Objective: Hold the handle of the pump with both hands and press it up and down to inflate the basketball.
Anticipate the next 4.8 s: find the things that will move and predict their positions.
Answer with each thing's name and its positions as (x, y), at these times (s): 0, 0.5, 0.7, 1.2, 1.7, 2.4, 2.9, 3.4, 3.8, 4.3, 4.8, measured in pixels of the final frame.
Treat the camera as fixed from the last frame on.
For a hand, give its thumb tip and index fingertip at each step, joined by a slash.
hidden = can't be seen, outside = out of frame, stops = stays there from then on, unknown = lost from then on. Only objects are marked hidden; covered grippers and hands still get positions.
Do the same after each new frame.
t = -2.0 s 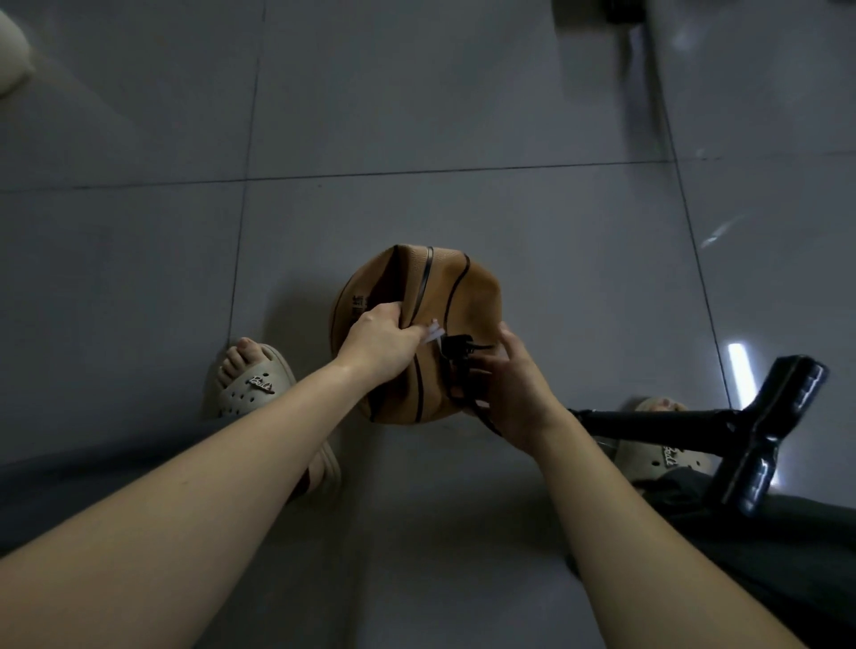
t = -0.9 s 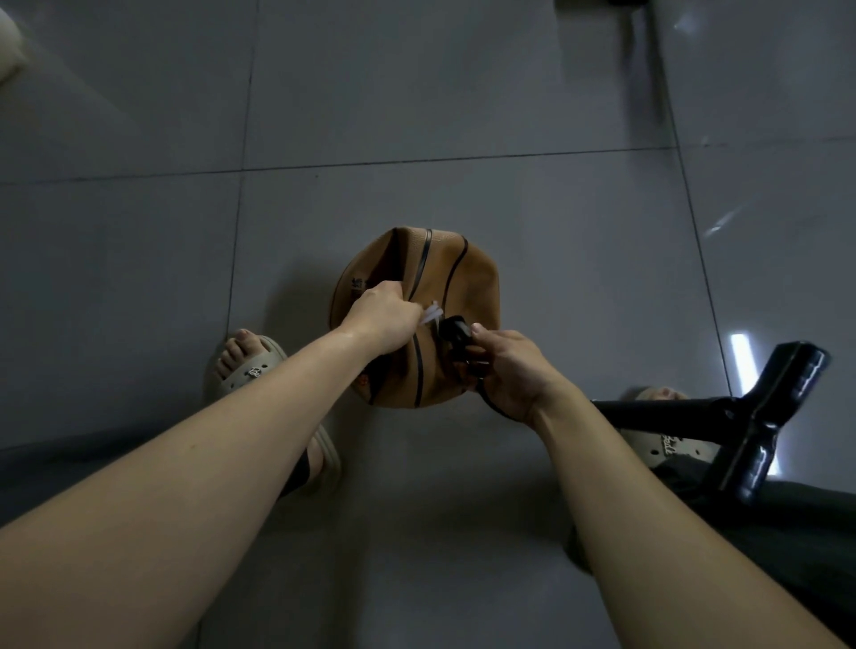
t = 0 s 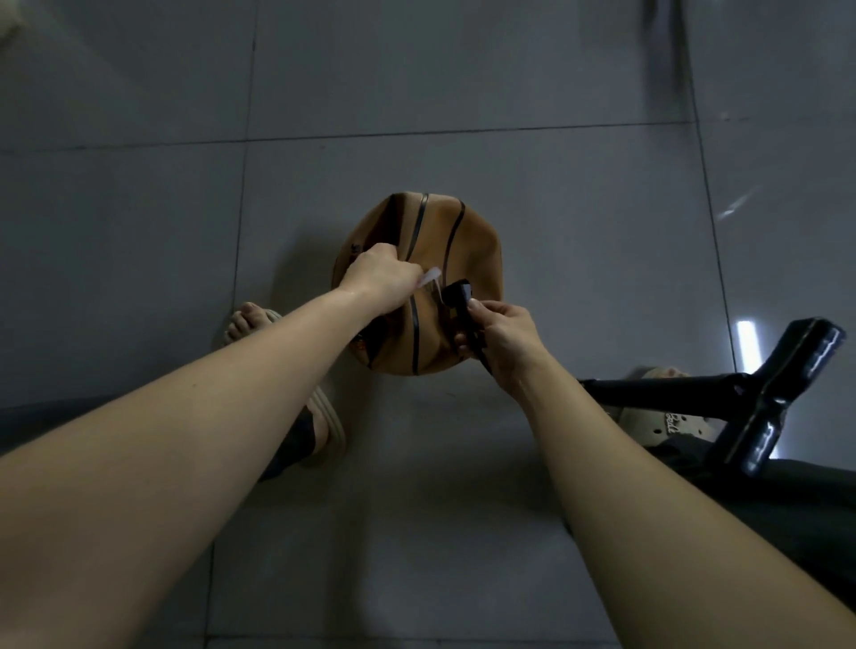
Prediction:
orange basketball: (417, 284) (462, 361) hidden hidden hidden hidden hidden hidden hidden hidden hidden
black air pump with hose and needle: (685, 395) (699, 400) (742, 418) outside (724, 406) (740, 403) outside (741, 395) outside (775, 382) (741, 392)
left hand: (419, 267)/(410, 271) (535, 228)/(495, 230) (821, 437)/(736, 398) outside (723, 374)/(710, 369) (733, 384)/(721, 374) outside (720, 393)/(712, 382) outside (772, 366)/(763, 358) (730, 386)/(712, 379)
right hand: (468, 305)/(459, 313) (746, 285)/(674, 271) (774, 404)/(712, 357) outside (744, 402)/(727, 397) (735, 400)/(742, 399) outside (730, 403)/(743, 405) outside (780, 407)/(788, 393) (742, 403)/(754, 405)

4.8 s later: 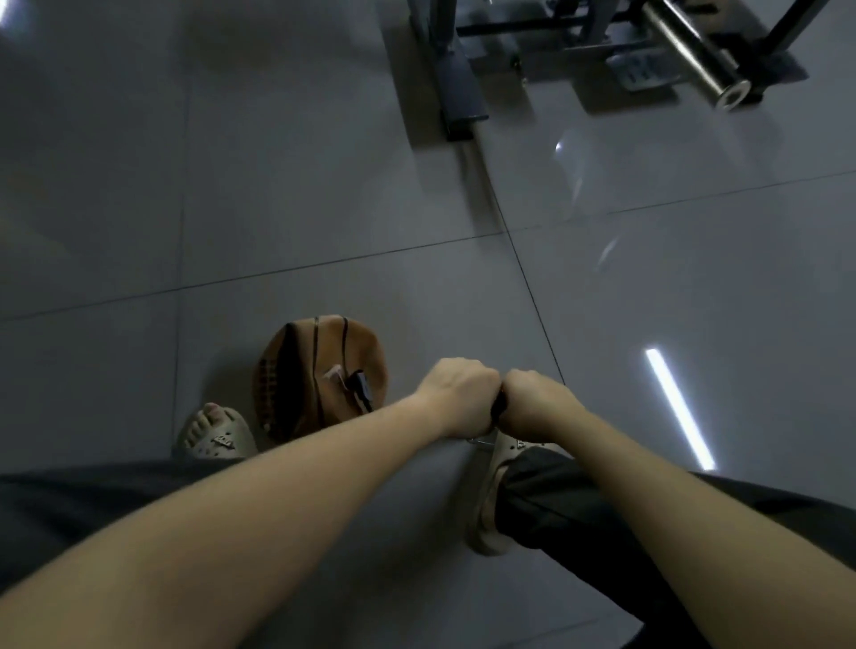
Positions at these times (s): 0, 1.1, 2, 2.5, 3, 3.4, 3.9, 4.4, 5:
black air pump with hose and needle: (498, 408) (498, 391) (514, 362) (499, 409) (507, 410) (501, 396) (497, 409) (506, 393) (515, 369)
left hand: (488, 405)/(483, 404) (497, 377)/(490, 370) (531, 319)/(515, 321) (486, 411)/(482, 407) (496, 400)/(490, 406) (507, 376)/(491, 374) (487, 400)/(483, 402) (513, 358)/(499, 362) (517, 338)/(499, 340)
right hand: (501, 415)/(506, 414) (510, 389)/(514, 390) (549, 333)/(551, 335) (496, 420)/(502, 418) (504, 415)/(511, 417) (518, 392)/(526, 395) (496, 410)/(499, 411) (517, 384)/(525, 387) (539, 352)/(543, 356)

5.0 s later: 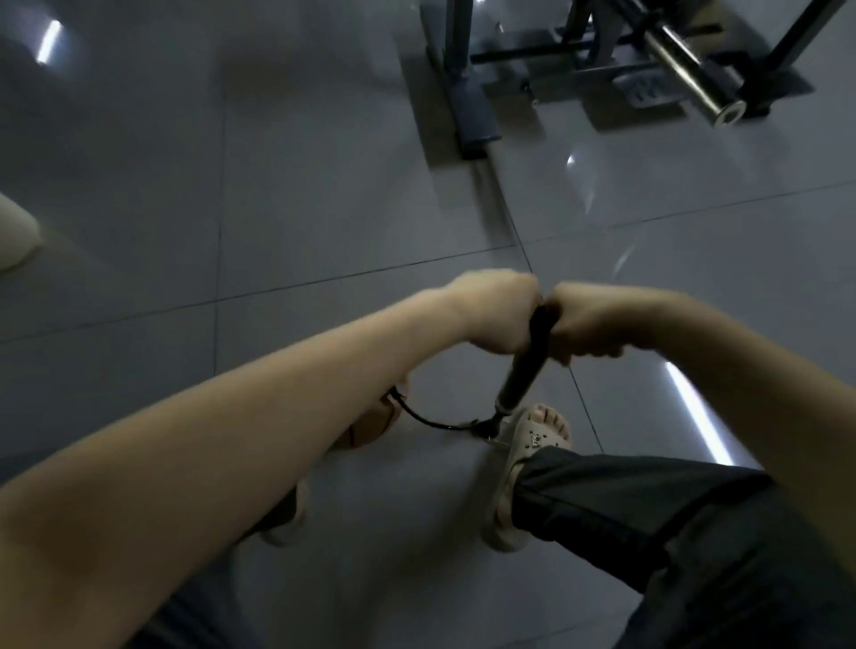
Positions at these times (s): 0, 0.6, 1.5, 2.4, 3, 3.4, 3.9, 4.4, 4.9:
black air pump with hose and needle: (527, 364) (511, 399) (512, 387) (521, 364) (508, 411) (518, 400) (511, 403) (519, 401) (525, 358)
left hand: (528, 336)/(512, 338) (501, 402)/(500, 395) (512, 374)/(502, 372) (528, 339)/(514, 343) (494, 410)/(494, 406) (509, 386)/(508, 386) (503, 406)/(500, 399) (502, 399)/(502, 401) (523, 330)/(522, 331)
right hand: (548, 349)/(552, 353) (512, 407)/(514, 406) (525, 385)/(538, 388) (546, 350)/(551, 349) (500, 421)/(511, 422) (517, 399)/(530, 396) (518, 416)/(525, 414) (519, 407)/(526, 412) (545, 339)/(550, 344)

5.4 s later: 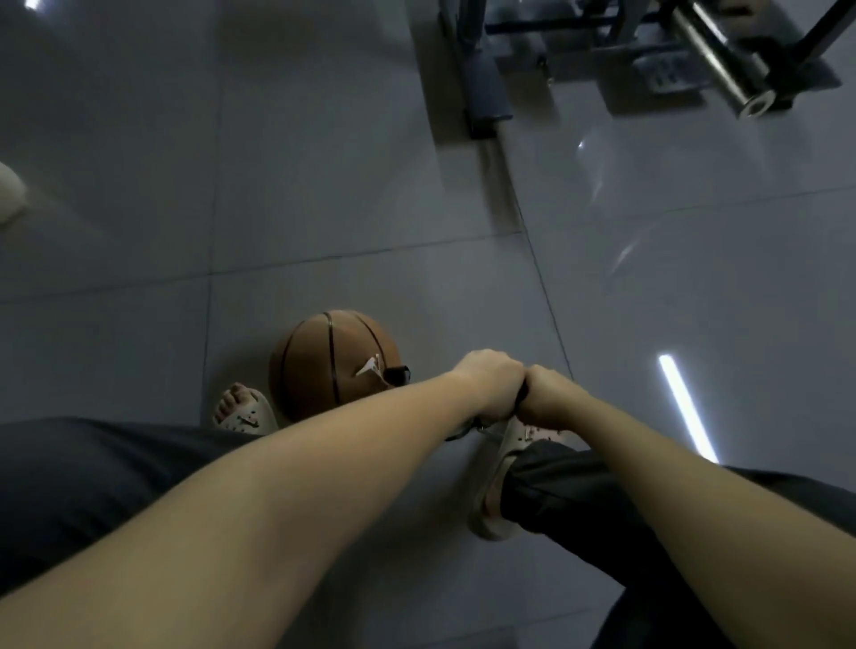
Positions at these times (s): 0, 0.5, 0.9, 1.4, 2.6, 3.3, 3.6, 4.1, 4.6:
black air pump with hose and needle: (516, 399) (521, 391) (511, 385) (512, 410) (530, 354) (520, 379) (525, 384) (526, 372) (517, 390)
left hand: (505, 395)/(504, 396) (508, 388)/(505, 388) (509, 383)/(500, 378) (498, 406)/(497, 407) (557, 330)/(532, 321) (528, 359)/(516, 349) (512, 378)/(508, 379) (536, 352)/(521, 345) (503, 387)/(500, 386)
right hand: (518, 409)/(521, 410) (517, 407)/(523, 411) (517, 398)/(527, 401) (508, 415)/(513, 417) (552, 331)/(556, 336) (534, 372)/(547, 374) (520, 394)/(525, 400) (540, 360)/(550, 367) (514, 397)/(518, 400)

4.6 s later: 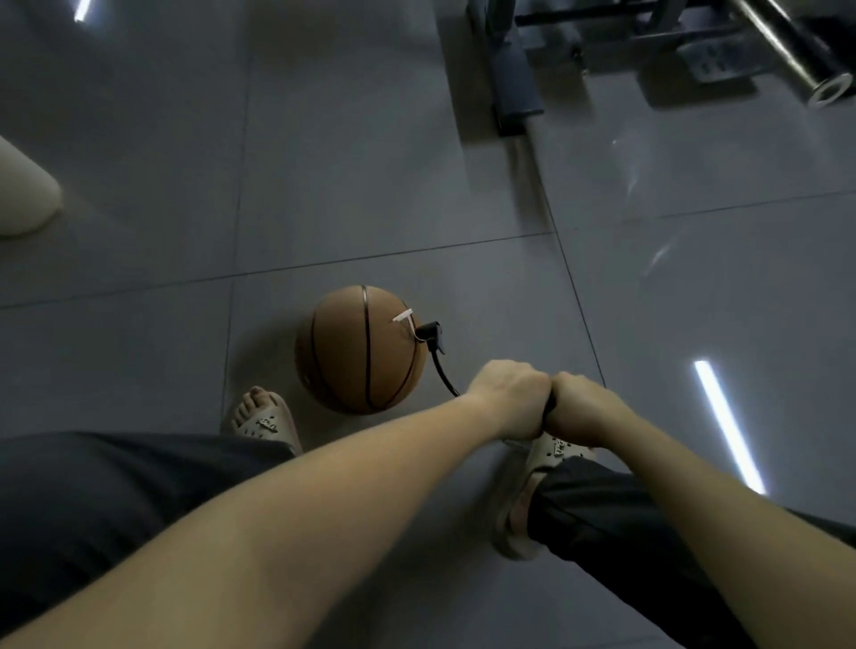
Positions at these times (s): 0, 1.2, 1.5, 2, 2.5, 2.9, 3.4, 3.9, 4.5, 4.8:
black air pump with hose and needle: (547, 409) (568, 384) (547, 418) (572, 374) (546, 415) (552, 408) (551, 390) (545, 413) (552, 406) (543, 411)
left hand: (532, 406)/(528, 404) (583, 354)/(566, 348) (528, 414)/(524, 421) (588, 339)/(570, 339) (532, 413)/(531, 409) (552, 391)/(545, 393) (553, 375)/(544, 372) (530, 410)/(526, 408) (542, 396)/(537, 395) (530, 406)/(526, 404)
right hand: (543, 416)/(548, 420) (591, 369)/(593, 373) (547, 426)/(553, 437) (600, 359)/(598, 358) (544, 427)/(552, 429) (550, 404)/(557, 409) (566, 390)/(571, 392) (546, 419)/(553, 421) (552, 410)/(561, 414) (542, 420)/(550, 420)

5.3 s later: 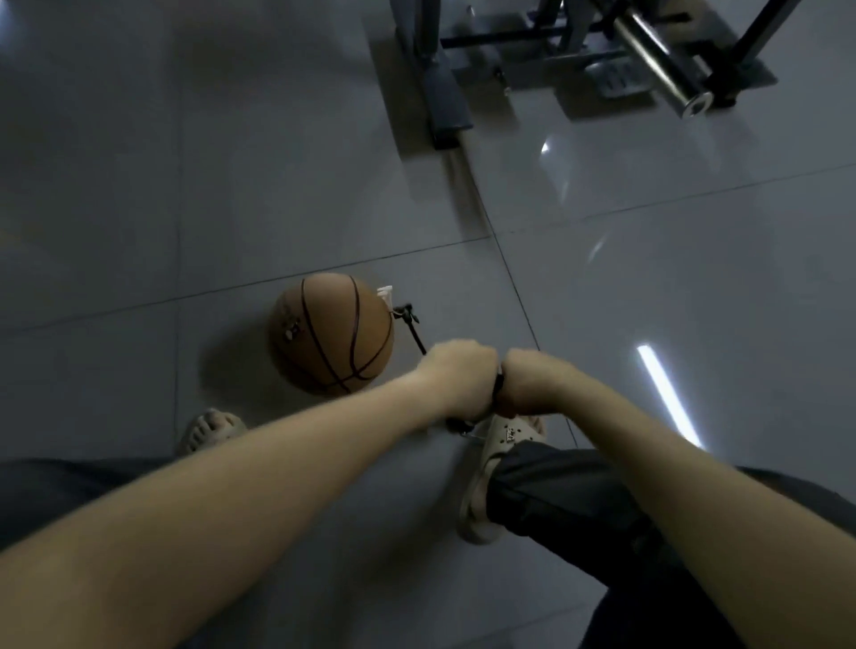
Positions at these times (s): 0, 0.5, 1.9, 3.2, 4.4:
black air pump with hose and needle: (492, 395) (496, 372) (488, 395) stops
left hand: (483, 391)/(476, 387) (501, 356)/(483, 354) (476, 404)/(473, 396) (479, 390)/(473, 386) (482, 387)/(472, 383)
right hand: (495, 411)/(508, 407) (512, 367)/(522, 364) (492, 412)/(498, 410) (490, 400)/(502, 398) (505, 401)/(516, 399)

